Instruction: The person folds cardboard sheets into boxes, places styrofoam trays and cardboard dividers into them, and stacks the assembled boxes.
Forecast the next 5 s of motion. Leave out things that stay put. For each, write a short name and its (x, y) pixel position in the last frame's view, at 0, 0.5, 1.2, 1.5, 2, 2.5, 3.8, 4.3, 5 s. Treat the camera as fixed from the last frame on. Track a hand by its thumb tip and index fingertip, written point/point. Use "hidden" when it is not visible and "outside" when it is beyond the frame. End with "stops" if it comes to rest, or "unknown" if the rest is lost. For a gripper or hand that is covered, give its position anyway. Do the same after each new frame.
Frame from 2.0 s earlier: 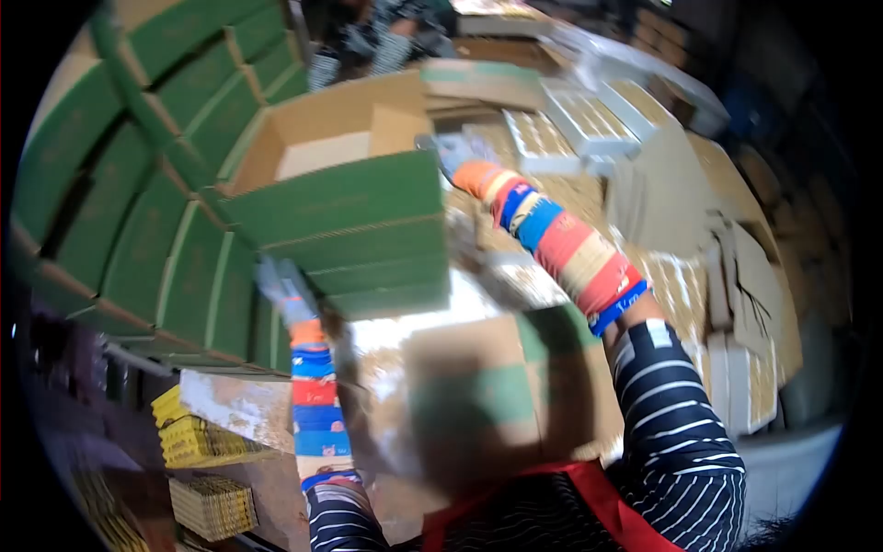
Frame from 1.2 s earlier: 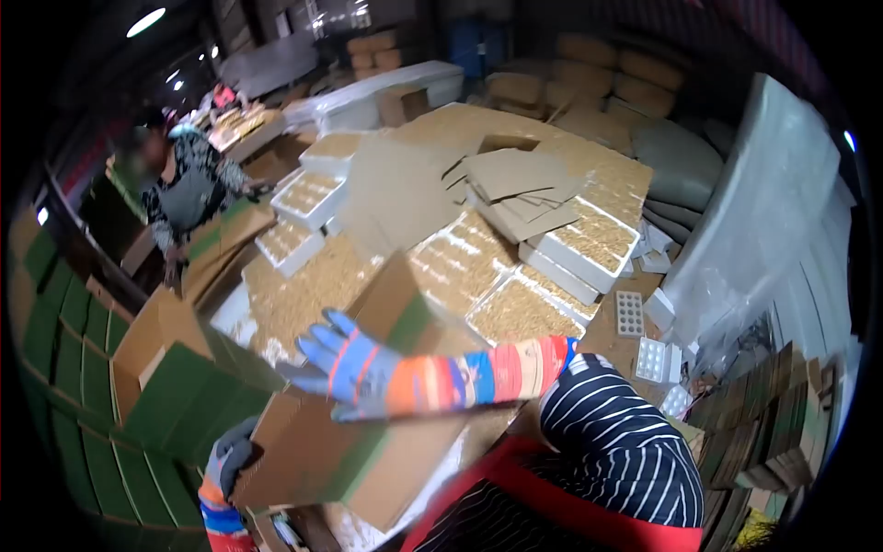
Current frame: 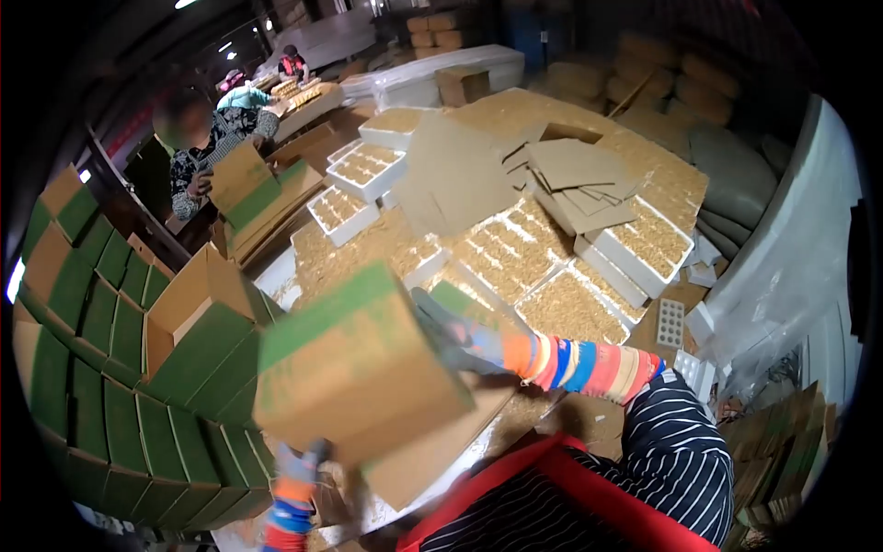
green cardboard box: (359, 370) (390, 374) (384, 387) (396, 424) (348, 456) (408, 443) (388, 423) (388, 384) (180, 239)
styrofoam tray filled with husks: (573, 312) (571, 322) (583, 276) (355, 302) (400, 373) (400, 378) (384, 402) hidden hidden
cardboard divider sheet: (448, 177) (448, 177) (448, 177) (448, 177) (448, 177) (448, 177) (349, 348) (402, 386) (170, 224)
left hand: (326, 439)/(319, 426) (309, 392)/(300, 356) (318, 406)/(300, 364) (312, 386)/(294, 366) (296, 391)/(284, 379) (305, 377)/(292, 365) (239, 434)/(242, 404) (365, 427)/(350, 415) (158, 401)/(152, 385)
right hand: (428, 394)/(414, 325) (591, 343)/(623, 331) (648, 284)/(624, 276) (437, 289)/(418, 290) (449, 348)/(426, 341) (441, 346)/(427, 342) (411, 367)/(402, 366) (465, 352)/(446, 338) (243, 211)/(231, 221)

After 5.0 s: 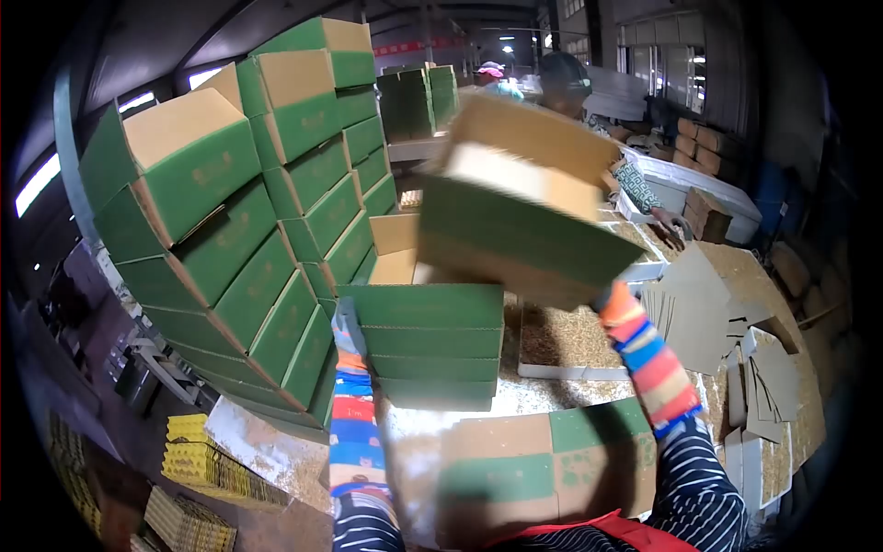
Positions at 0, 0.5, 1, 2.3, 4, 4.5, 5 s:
green cardboard box: (524, 200) (410, 231) stops
green cardboard box: (549, 469) (559, 468) (587, 460) (571, 438) (572, 517) (574, 458) (574, 458)
styrofoam tray filled with husks: (692, 408) (692, 408) (692, 408) (692, 408) (589, 446) (576, 453) (572, 463)
left hand: (326, 299)/(328, 278) (515, 512)/(518, 459) (513, 431)/(524, 407) (467, 454)/(471, 432) (497, 411)/(497, 391) (371, 439)/(366, 428) (343, 444)/(331, 441)
right hand: (583, 227)/(559, 222) (570, 522)/(555, 495) (585, 463)/(616, 404) (640, 485)/(655, 433) (664, 433)/(644, 425) (618, 445)/(633, 410) (664, 329)/(673, 312)

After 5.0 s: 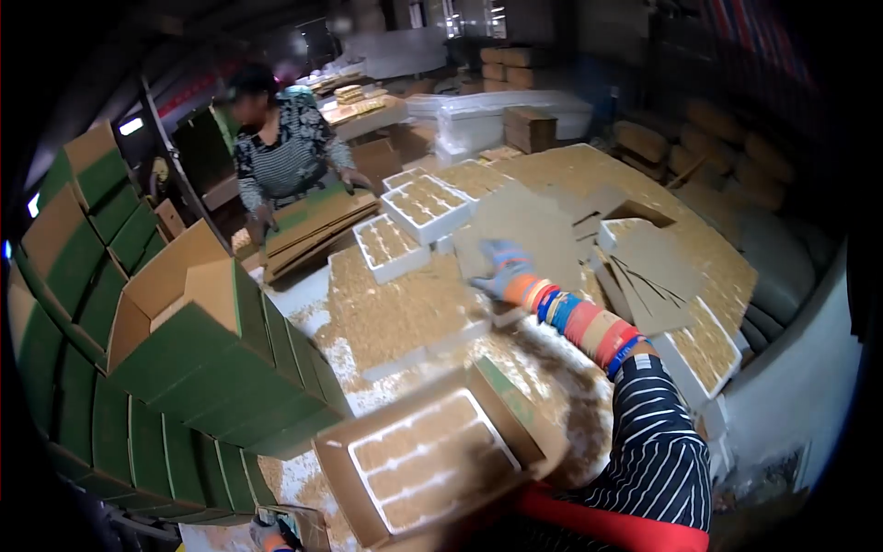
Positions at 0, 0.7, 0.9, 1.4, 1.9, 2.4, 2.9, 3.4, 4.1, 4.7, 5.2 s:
green cardboard box: (428, 455) (428, 455) (428, 455) (428, 455) (444, 443) (250, 191) (145, 276) stops
green cardboard box: (524, 414) (524, 414) (524, 414) (524, 414) (524, 414) (524, 414) (524, 414) (434, 471) (392, 464) (392, 484) (415, 454)
cardboard divider sheet: (517, 237) (358, 389) (398, 440) (433, 466) (433, 466) (184, 175) hidden hidden hidden hidden hidden
left hand: (268, 515)/(259, 517) (266, 483)/(224, 445) (391, 502)/(360, 456) (337, 470)/(336, 446) (392, 471)/(366, 442) (135, 381)/(129, 371) (300, 474)/(252, 445) (338, 542)/(362, 504) (320, 473)/(290, 439) (331, 503)/(334, 488) (331, 462)/(331, 451)
right hand: (472, 285)/(481, 258) (472, 372)/(462, 366) (460, 411)/(460, 407) (482, 397)/(470, 389) (495, 412)/(482, 404) (347, 184)/(316, 194) (392, 443)/(363, 410) (450, 485)/(437, 458) (427, 452)/(413, 421) (462, 468)/(437, 425) (606, 404)/(616, 379)

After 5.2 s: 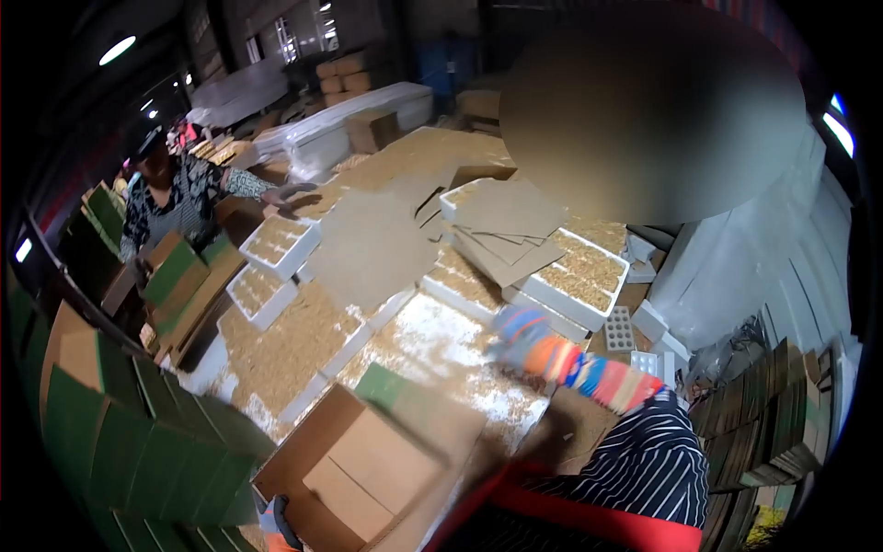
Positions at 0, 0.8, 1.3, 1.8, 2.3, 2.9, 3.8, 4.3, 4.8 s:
green cardboard box: (345, 472) (351, 464) (351, 483) (350, 456) (350, 456) (350, 456) (336, 448) (45, 272) hidden
styrofoam tray filled with husks: (577, 273) (489, 296) (309, 484) (354, 460) (359, 457) (359, 457) hidden hidden hidden
cardboard divider sheet: (508, 218) hidden hidden hidden (485, 228) (223, 385) (345, 451) hidden hidden
small printed packet: hidden hidden hidden hidden outside (320, 467) hidden hidden hidden
left hand: (284, 506)/(280, 497) (282, 479)/(275, 467) (271, 476)/(267, 469) outside outside (244, 529)/(223, 507) (335, 486)/(297, 469) unknown
right hand: (491, 364)/(491, 337) (516, 346)/(495, 292) (359, 517)/(295, 503) (382, 508)/(366, 499) (462, 227)/(484, 211) (314, 375)/(287, 381) (379, 418)/(373, 408) (119, 193)/(107, 225) (251, 470)/(218, 444)

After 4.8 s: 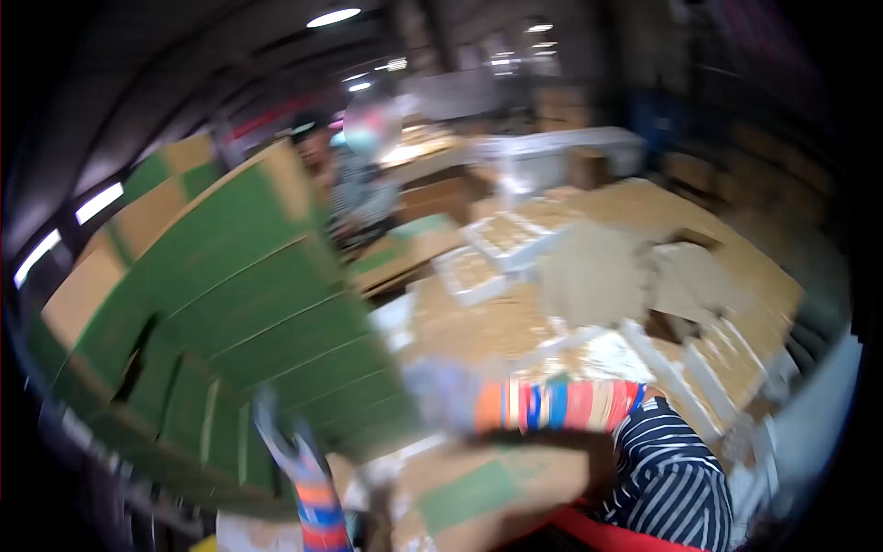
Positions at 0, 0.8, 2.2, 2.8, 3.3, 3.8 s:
green cardboard box: (490, 490) (557, 394) hidden (542, 418) (572, 393) hidden
left hand: (300, 422)/(277, 400) (420, 413)/(410, 392) unknown
right hand: (436, 413)/(418, 377) (529, 429)/(524, 401) unknown

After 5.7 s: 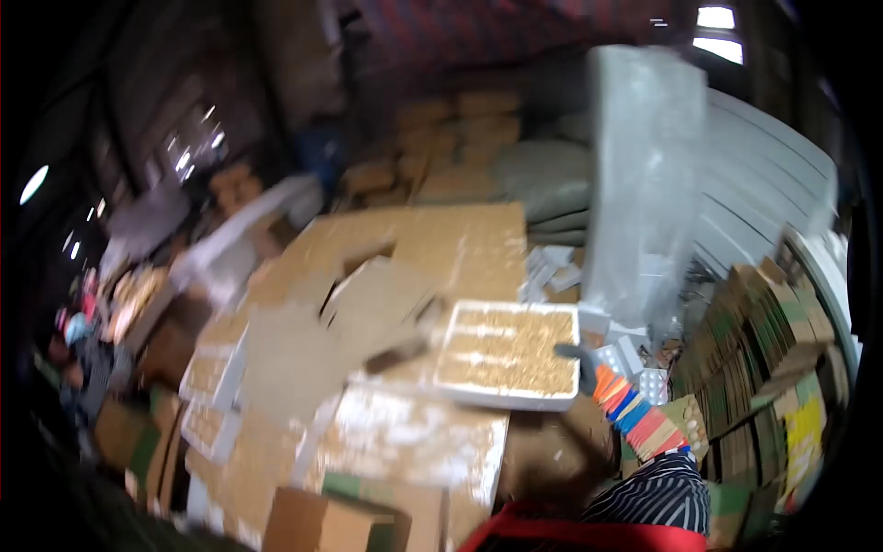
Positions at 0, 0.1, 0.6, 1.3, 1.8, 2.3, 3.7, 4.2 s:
green cardboard box: (331, 524) outside outside outside outside hidden outside outside
styrofoam tray filled with husks: (508, 352) (476, 357) (292, 537) outside outside outside outside hidden
cardboard divider sheet: (290, 362) (290, 362) (290, 362) (290, 362) (290, 362) (295, 364) outside (344, 535)
left hand: outside/(248, 548) outside outside outside outside (323, 455)/(311, 446) outside outside
right hand: (552, 350)/(547, 338) (530, 353)/(513, 348) (302, 513)/(294, 517) (299, 448)/(272, 406) (319, 362)/(310, 343) (331, 406)/(325, 399) outside (370, 511)/(344, 503)

